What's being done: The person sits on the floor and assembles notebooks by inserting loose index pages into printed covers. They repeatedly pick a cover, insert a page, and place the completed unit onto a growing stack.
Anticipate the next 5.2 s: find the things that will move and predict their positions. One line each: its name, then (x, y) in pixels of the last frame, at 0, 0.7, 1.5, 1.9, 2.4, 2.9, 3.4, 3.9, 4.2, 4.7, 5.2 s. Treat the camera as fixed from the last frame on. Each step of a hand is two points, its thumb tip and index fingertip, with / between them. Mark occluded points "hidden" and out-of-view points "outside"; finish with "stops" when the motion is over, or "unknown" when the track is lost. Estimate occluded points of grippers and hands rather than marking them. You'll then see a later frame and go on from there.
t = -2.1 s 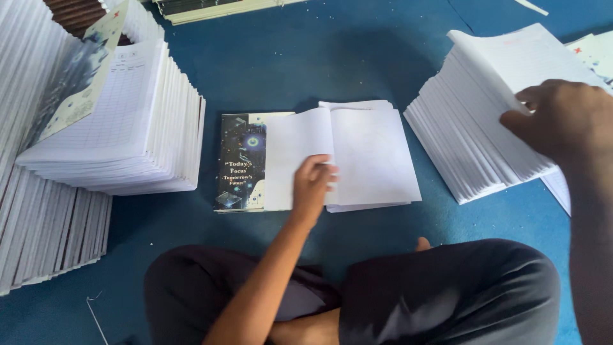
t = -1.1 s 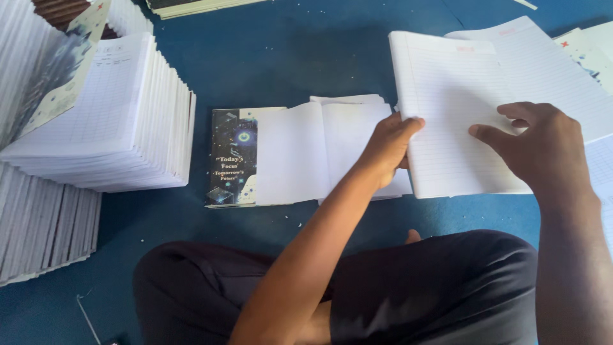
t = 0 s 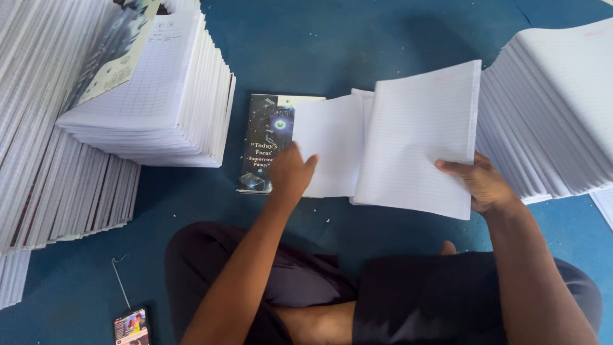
folded bundle of lined pages: (420, 142) (416, 144) (405, 143) (400, 146) (386, 142) (382, 147) hidden hidden hidden hidden hidden
folded white index sheet: (340, 147) (332, 150) (342, 143) (390, 151) (381, 154) (379, 156) (375, 152) (375, 152) (374, 152) (371, 155) (369, 151)
left hand: (323, 154)/(300, 147) (284, 177)/(276, 162) (322, 152)/(329, 144) (346, 170)/(340, 152) (334, 153)/(339, 140) (334, 153)/(330, 138) (329, 150)/(326, 133) (328, 149)/(324, 132) (330, 150)/(332, 138) (336, 158)/(343, 154) (335, 152)/(349, 148)
right hand: (435, 164)/(445, 148) (432, 165)/(441, 155) (420, 161)/(433, 150) (420, 157)/(420, 157) (406, 161)/(403, 157) (404, 161)/(401, 159) (401, 165)/(397, 163) (399, 168)/(397, 165) (400, 167)/(399, 165) (391, 172)/(400, 166) (419, 146)/(397, 153)

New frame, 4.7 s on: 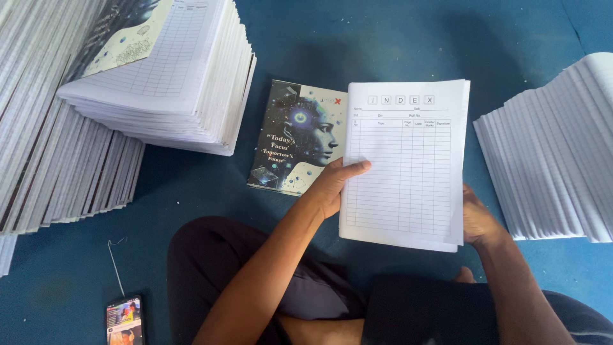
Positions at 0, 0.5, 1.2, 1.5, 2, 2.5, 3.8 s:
folded white index sheet: (404, 165) (404, 160) (408, 168) (432, 166) (433, 173) (432, 177) (375, 122)
left hand: (368, 164)/(373, 159) (370, 160)/(383, 155) (372, 165)/(375, 162) (351, 177)/(341, 156) (312, 203)/(317, 178) (312, 169)/(308, 173) (330, 195)/(321, 171)
right hand: (424, 185)/(431, 178) (461, 163)/(430, 165) (426, 186)/(428, 168) (445, 184)/(447, 164) (447, 188)/(454, 168) (446, 192)/(451, 174) (353, 151)/(352, 142)

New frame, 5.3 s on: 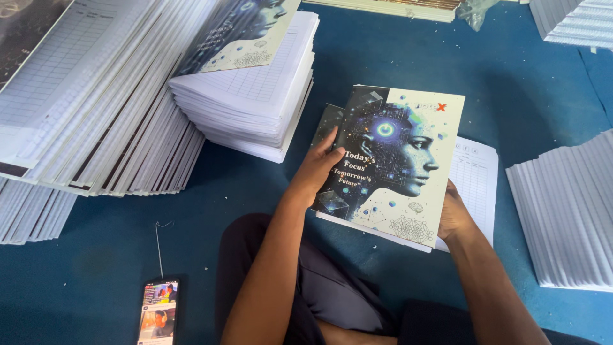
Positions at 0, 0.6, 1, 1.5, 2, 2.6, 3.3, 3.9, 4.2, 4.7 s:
printed notebook cover with robot face: (391, 163) (397, 164) (397, 161) (388, 167) (427, 121) (330, 13) (241, 30) (239, 30) (246, 36) (255, 42)
printed notebook cover with robot face: (241, 34) (241, 34) (241, 34) (241, 34) (247, 18) (218, 51) hidden hidden hidden hidden
left hand: (344, 151)/(337, 131) (356, 160)/(344, 133) (358, 159)/(348, 128) (354, 160)/(345, 130) (262, 81)/(239, 43) (263, 110)/(252, 87) (240, 121)/(240, 95) (233, 121)/(239, 102) (231, 49)/(233, 36) (258, 42)/(245, 16)
right hand: (421, 180)/(416, 171) (422, 185)/(419, 172) (427, 182)/(424, 165) (417, 196)/(413, 177) (456, 157)/(451, 139) (363, 39)/(359, 24) (267, 46)/(271, 39) (268, 59)/(277, 69) (270, 60)/(277, 69) (272, 63)/(293, 78)

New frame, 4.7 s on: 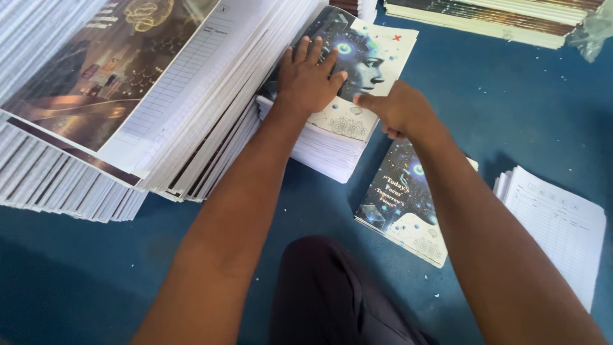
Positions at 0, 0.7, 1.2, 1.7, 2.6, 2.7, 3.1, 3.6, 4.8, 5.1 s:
printed notebook cover with robot face: (343, 75) (341, 74) (338, 72) (331, 62) stops
folded white index sheet: (557, 230) (557, 230) (557, 230) (557, 230) (557, 230) (557, 230) (567, 252) (576, 241) (530, 237) (533, 241)
left hand: (344, 72)/(333, 45) (343, 76)/(334, 49) (342, 75)/(332, 49) (356, 64)/(356, 45) (485, 294)/(506, 275) (483, 298)/(505, 278) (482, 299)/(507, 281) (502, 249)/(493, 236) (443, 227)/(436, 216) (450, 229)/(441, 215)
right hand: (357, 97)/(375, 113) (357, 98)/(384, 91) (393, 86)/(403, 88) (512, 138)/(513, 135) (541, 297)/(583, 316) (538, 296)/(589, 319) (534, 296)/(583, 309) (530, 283)/(537, 267) (530, 297)/(557, 283) outside

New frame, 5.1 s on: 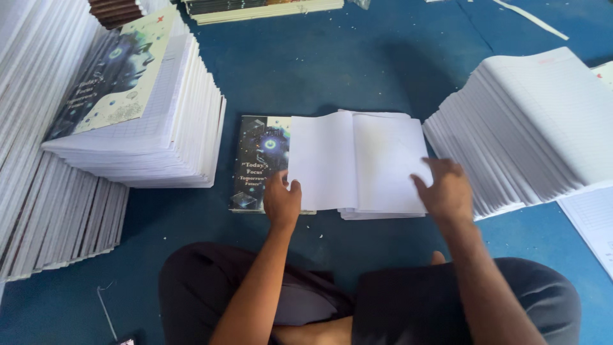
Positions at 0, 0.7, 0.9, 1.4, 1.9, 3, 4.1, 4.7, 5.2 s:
folded bundle of lined pages: (556, 113) (586, 103) (595, 103) outside outside (447, 116) (400, 141) (395, 141) (412, 145)
folded white index sheet: (354, 161) (357, 160) (357, 160) (357, 160) (357, 160) (357, 160) (319, 160) (324, 150) (369, 162)
left hand: (296, 182)/(286, 173) (327, 183)/(325, 167) (344, 181)/(342, 166) (473, 124)/(481, 138) (502, 138)/(495, 127) (372, 136)/(372, 120) (292, 191)/(270, 179) (295, 172)/(293, 160) (342, 163)/(339, 158)
right hand: (414, 180)/(427, 161) (540, 145)/(564, 133) (554, 136)/(569, 130) (513, 139)/(522, 131) (551, 143)/(553, 140) (451, 138)/(448, 136) (422, 165)/(425, 153) (415, 162)/(416, 151) (407, 168)/(409, 159)

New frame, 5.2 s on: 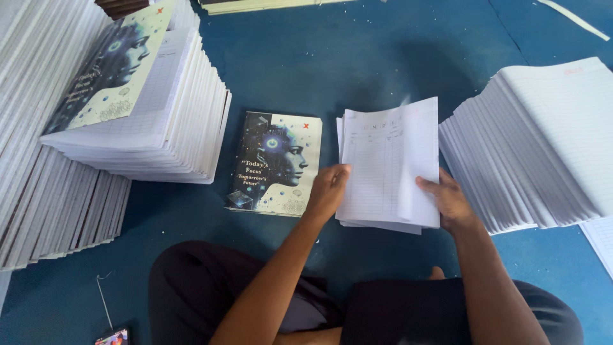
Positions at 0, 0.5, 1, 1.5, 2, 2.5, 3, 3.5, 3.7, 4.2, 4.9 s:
folded white index sheet: (378, 168) (386, 157) (389, 155) (387, 155) (382, 155) (375, 158) (387, 154) (371, 173) (371, 174) (388, 172) (386, 178)
left hand: (350, 169)/(348, 162) (338, 155)/(338, 144) (344, 152)/(348, 141) (346, 149)/(343, 132) (346, 148)/(349, 147) (345, 151)/(349, 149) (358, 142)/(367, 142) (342, 162)/(345, 161) (338, 165)/(340, 167) (284, 229)/(274, 183) (274, 213)/(277, 192)
right hand: (419, 177)/(421, 167) (431, 167)/(421, 156) (436, 161)/(419, 154) (435, 162)/(418, 154) (428, 162)/(416, 156) (407, 171)/(409, 165) (442, 152)/(409, 151) (393, 184)/(395, 174) (394, 186)/(398, 172) (404, 183)/(408, 170) (405, 186)/(410, 176)

